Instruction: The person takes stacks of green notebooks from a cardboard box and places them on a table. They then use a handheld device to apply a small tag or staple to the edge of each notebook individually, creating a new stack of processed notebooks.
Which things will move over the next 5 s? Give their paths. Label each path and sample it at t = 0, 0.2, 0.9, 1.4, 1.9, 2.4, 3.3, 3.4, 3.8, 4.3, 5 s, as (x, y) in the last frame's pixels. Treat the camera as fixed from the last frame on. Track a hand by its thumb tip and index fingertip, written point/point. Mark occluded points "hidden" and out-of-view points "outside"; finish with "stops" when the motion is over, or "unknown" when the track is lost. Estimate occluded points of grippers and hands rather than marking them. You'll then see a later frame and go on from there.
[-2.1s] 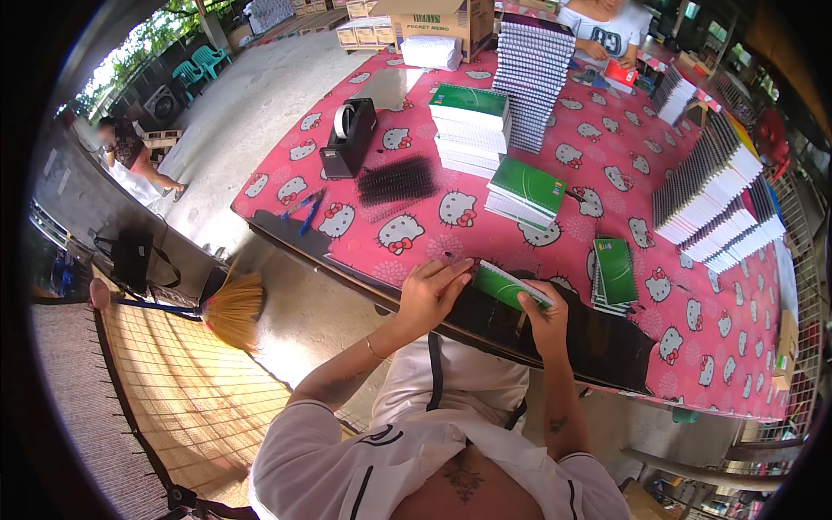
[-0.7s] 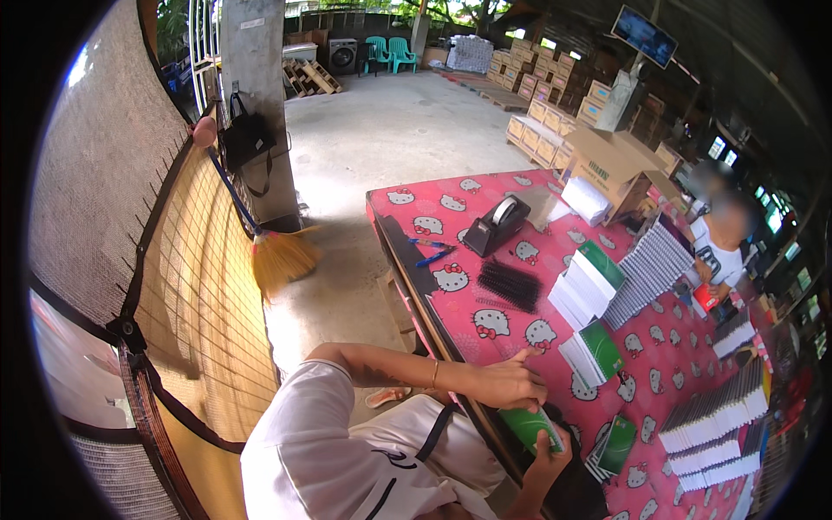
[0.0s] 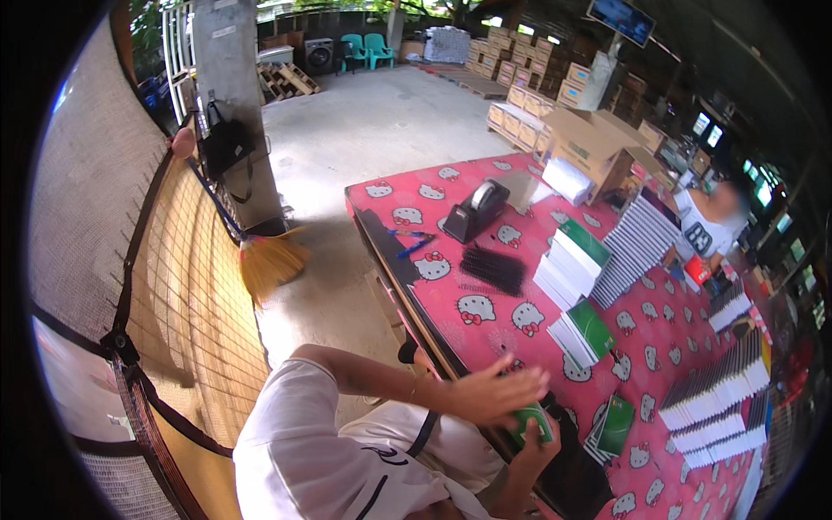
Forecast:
black spiral coil: hidden hidden (513, 399) (521, 394) (530, 396) (531, 401) (535, 408) (535, 410) (535, 405) (531, 405) (541, 413)
left hand: (509, 425)/(540, 388) (491, 442)/(522, 406) (503, 420)/(509, 394) (522, 390)/(513, 384) (525, 401)/(544, 367) (525, 415)/(546, 365) (522, 408)/(541, 406) (521, 410)/(545, 404) (522, 426)/(552, 386) (511, 432)/(536, 399) (534, 413)/(541, 405)

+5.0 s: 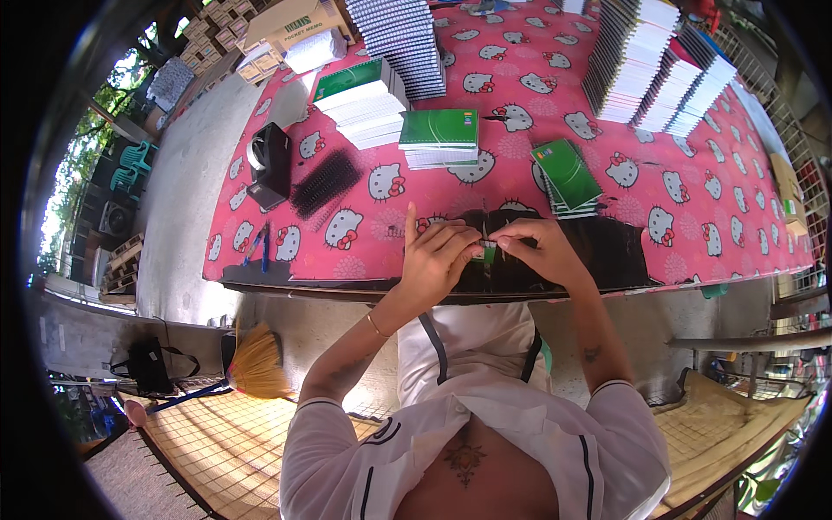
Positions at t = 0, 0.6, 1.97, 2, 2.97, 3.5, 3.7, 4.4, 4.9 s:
green pocket notebook: (484, 250) (514, 214) (577, 172) stops
green pocket notebook: (439, 127) (439, 127) (478, 230) (478, 229) (476, 242) stops
black spiral coil: (484, 242) (514, 211) hidden hidden hidden hidden hidden hidden hidden
black spiral coil: hidden hidden (425, 222) (425, 220) (439, 223) (444, 223) (441, 227) (442, 206) (452, 217)
left hand: (477, 250)/(475, 238) (484, 197)/(484, 169) (421, 228)/(420, 213) (423, 229)/(422, 213) (447, 232)/(436, 193) (443, 237)/(440, 226) (450, 236)/(445, 222) (473, 266)/(445, 217) (477, 253)/(440, 195)
right hand: (500, 249)/(494, 238) (536, 231)/(518, 198) (493, 235)/(490, 222) (493, 235)/(490, 222) (492, 243)/(486, 231) (492, 246)/(485, 234) (491, 246)/(484, 232) (492, 240)/(486, 223) (484, 243)/(478, 224)

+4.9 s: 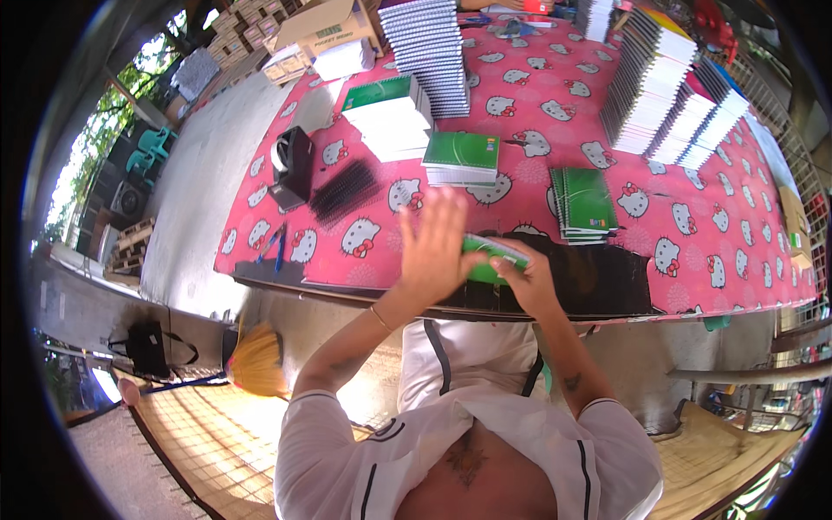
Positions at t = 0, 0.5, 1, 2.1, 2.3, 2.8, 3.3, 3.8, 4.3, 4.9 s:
green pocket notebook: (489, 259) (496, 261) (487, 260) (503, 268) (503, 269) (602, 190) (584, 199) stops
green pocket notebook: (462, 151) (462, 151) (462, 151) (462, 151) (462, 151) (475, 150) (514, 250) (493, 247) (491, 249) (492, 254)
black spiral coil: (465, 235) (482, 255) (453, 240) (504, 258) (503, 258) (582, 192) hidden hidden hidden hidden
black spiral coil: hidden hidden hidden hidden hidden hidden hidden (362, 199) (438, 239) (447, 228)
left hand: (487, 271)/(455, 213) (487, 287)/(481, 240) (502, 303)/(487, 246) (501, 262)/(500, 250) (493, 266)/(500, 250) (475, 165)/(477, 148) (487, 256)/(493, 247) (385, 196)/(381, 188) (439, 242)/(438, 233) (470, 254)/(458, 215)
right hand: (494, 262)/(490, 244) (491, 269)/(485, 254) (491, 267)/(486, 249) (522, 263)/(523, 257) (522, 255)/(531, 251) (614, 197)/(624, 171) (502, 261)/(511, 226) (504, 252)/(504, 239) (501, 254)/(497, 240) (498, 256)/(496, 242)

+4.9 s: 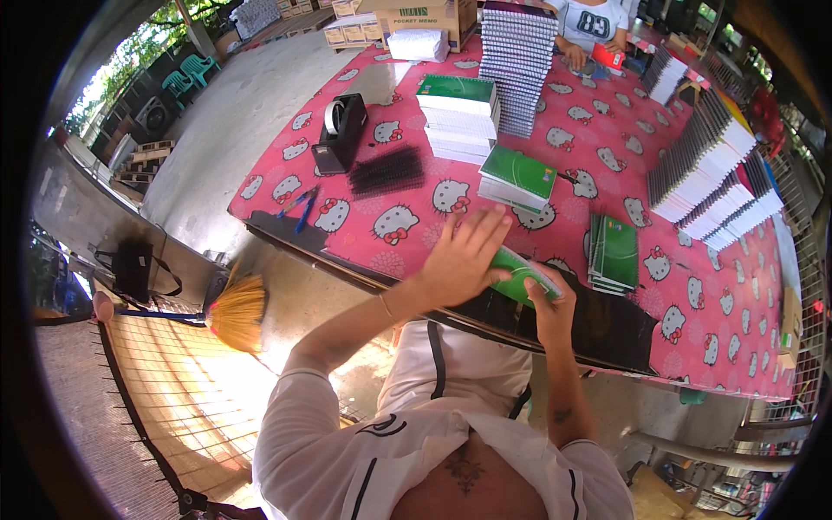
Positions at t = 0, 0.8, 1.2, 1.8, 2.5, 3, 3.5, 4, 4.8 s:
green pocket notebook: (520, 277) (514, 279) (516, 278) (520, 275) (520, 292) (522, 289) (531, 297) (540, 291) (620, 244)
green pocket notebook: (520, 172) (520, 172) (520, 172) (520, 172) (520, 172) (520, 172) (520, 172) (520, 172) (527, 273)
black spiral coil: (489, 240) (494, 253) (490, 254) (493, 246) (510, 281) (524, 283) (534, 292) (545, 278) hidden
left hand: (503, 271)/(503, 231) (498, 269)/(507, 255) (499, 274)/(499, 261) (499, 330)/(505, 276) (523, 296)/(527, 240) (526, 312)/(530, 260) (529, 296)/(529, 287) (540, 294)/(548, 276) (492, 236)/(501, 218)
right hand: (528, 281)/(528, 266) (527, 284)/(525, 268) (525, 287)/(524, 270) (530, 283)/(531, 266) (512, 298)/(510, 280) (513, 294)/(512, 277) (542, 303)/(541, 287) (556, 287)/(556, 281) (542, 285)/(555, 264)

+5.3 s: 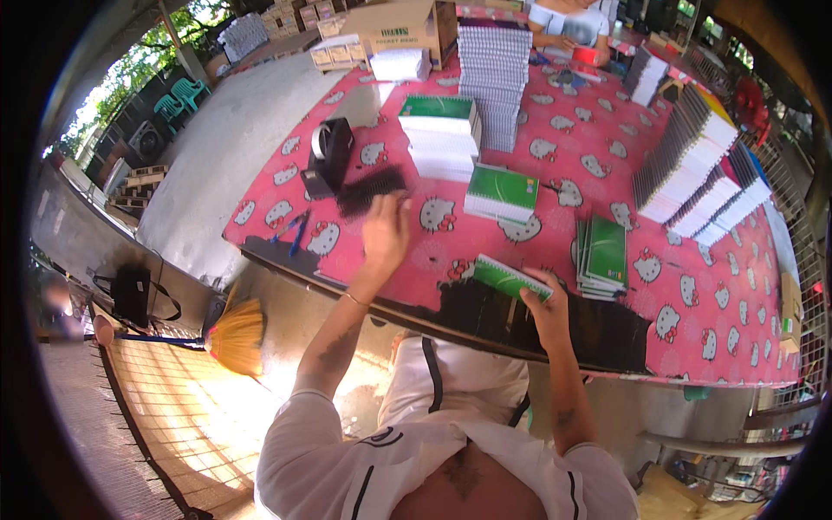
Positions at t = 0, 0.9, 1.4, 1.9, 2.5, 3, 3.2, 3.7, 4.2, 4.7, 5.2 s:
green pocket notebook: (510, 279) (512, 290) (507, 296) (508, 293) (525, 299) (518, 294) (534, 306) (512, 298) (517, 304) (532, 309) (528, 315)
black spiral coil: (390, 199) (472, 266) (479, 270) (489, 267) (514, 267) (498, 260) (518, 280) (502, 277) (515, 296) (532, 302) (534, 301)
left hand: (407, 205)/(402, 197) (466, 273)/(470, 258) (477, 282)/(482, 259) (490, 275)/(489, 264) (509, 318)/(507, 261) (509, 361)/(523, 311) (525, 325)/(526, 270) (513, 347)/(525, 300) (523, 341)/(524, 285) (532, 305)/(536, 289) (529, 307)/(533, 296)
right hand: (523, 287)/(524, 273) (524, 297)/(523, 284) (521, 297)/(519, 286) (519, 294)/(517, 282) (531, 295)/(530, 282) (530, 302)/(530, 288) (527, 306)/(531, 291) (524, 310)/(527, 291) (516, 311)/(516, 291) (523, 314)/(529, 290) (547, 303)/(551, 304)

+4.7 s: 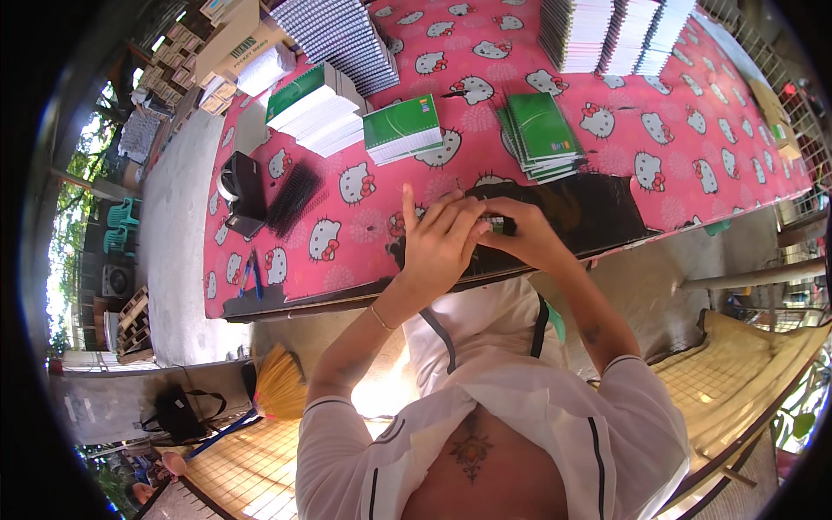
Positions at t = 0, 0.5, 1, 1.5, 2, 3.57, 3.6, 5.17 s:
green pocket notebook: (489, 225) (488, 233) (465, 210) (498, 180) (546, 126) stops
green pocket notebook: (400, 122) (400, 122) (400, 122) (400, 122) (400, 122) (482, 215) (480, 217) (466, 225)
black spiral coil: (484, 218) (485, 216) (470, 188) (500, 147) hidden hidden hidden hidden
left hand: (483, 223)/(479, 204) (482, 227)/(480, 214) (521, 275)/(513, 218) (438, 175)/(409, 140) (571, 167)/(561, 123) (308, 203)/(303, 193) (307, 202)/(300, 192) (427, 223)/(424, 211)
right hand: (483, 235)/(476, 208) (501, 212)/(506, 210) (518, 189)/(482, 185) (553, 169)/(530, 145) (661, 161)/(644, 145) (493, 214)/(494, 185) (491, 215)/(490, 189) (482, 226)/(478, 216)

